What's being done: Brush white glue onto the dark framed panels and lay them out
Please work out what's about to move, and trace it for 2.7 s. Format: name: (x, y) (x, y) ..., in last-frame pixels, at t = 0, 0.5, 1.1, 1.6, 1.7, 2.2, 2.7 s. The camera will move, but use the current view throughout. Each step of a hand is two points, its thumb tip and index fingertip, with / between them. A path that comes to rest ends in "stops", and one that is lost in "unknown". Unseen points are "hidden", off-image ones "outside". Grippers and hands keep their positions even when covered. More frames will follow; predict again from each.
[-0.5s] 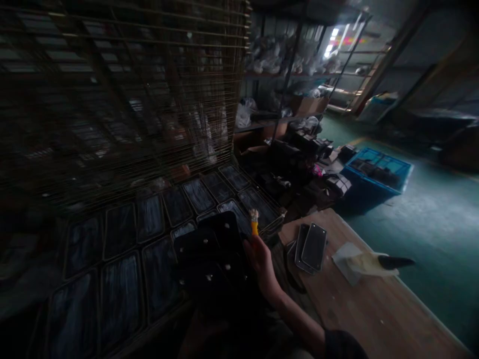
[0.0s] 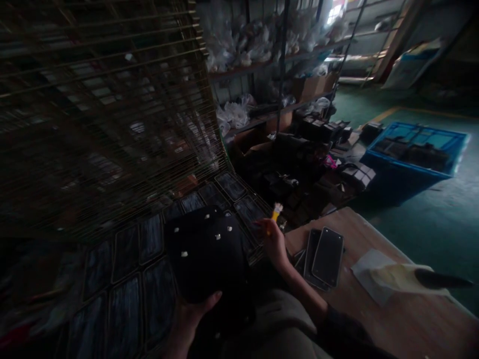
yellow-handled paintbrush: (275, 215) (339, 216) (315, 197) (289, 211) (290, 209) (304, 217) (341, 249)
stack of dark framed panels: (210, 267) (284, 218) (279, 213) (258, 214) stops
left hand: (216, 290)/(201, 267) (262, 202)/(267, 193) (262, 203)/(270, 201) (241, 215)/(251, 210) (240, 216)/(250, 209) (263, 205)/(266, 204) (264, 203)/(265, 205)
right hand: (262, 227)/(261, 225) (329, 213)/(325, 218) (291, 209)/(299, 210) (273, 224)/(274, 218) (274, 223)/(275, 217) (292, 230)/(288, 225) (325, 249)/(324, 248)

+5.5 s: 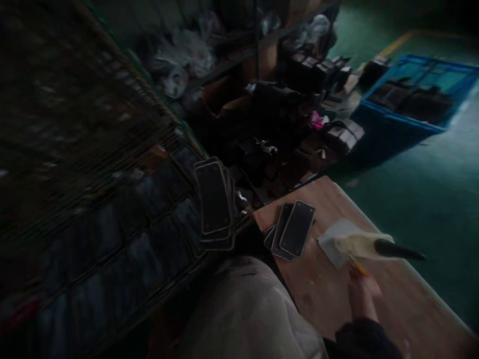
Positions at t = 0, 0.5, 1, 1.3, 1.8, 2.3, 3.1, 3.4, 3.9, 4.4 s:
yellow-handled paintbrush: hidden hidden (171, 243) (50, 333) outside outside outside outside outside (159, 266)

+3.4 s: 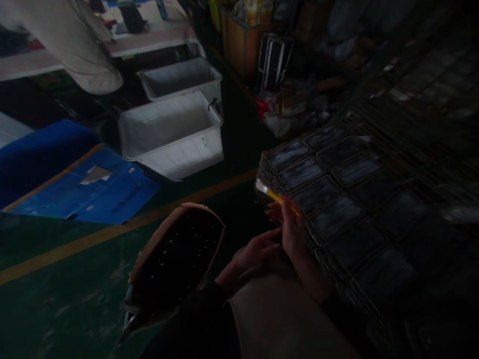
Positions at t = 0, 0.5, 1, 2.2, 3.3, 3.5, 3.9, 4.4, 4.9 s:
yellow-handled paintbrush: (275, 197) (320, 218) outside outside outside outside outside outside outside
left hand: (277, 248)/(278, 234) (274, 233)/(273, 236) (367, 297)/(350, 294) (445, 353)/(425, 339) (434, 346)/(427, 341) (435, 347)/(428, 342) (437, 349)/(427, 343) (440, 351)/(427, 343) (437, 349)/(427, 342)
right hand: (289, 202)/(282, 195) (336, 229)/(325, 220) outside outside outside outside outside outside outside

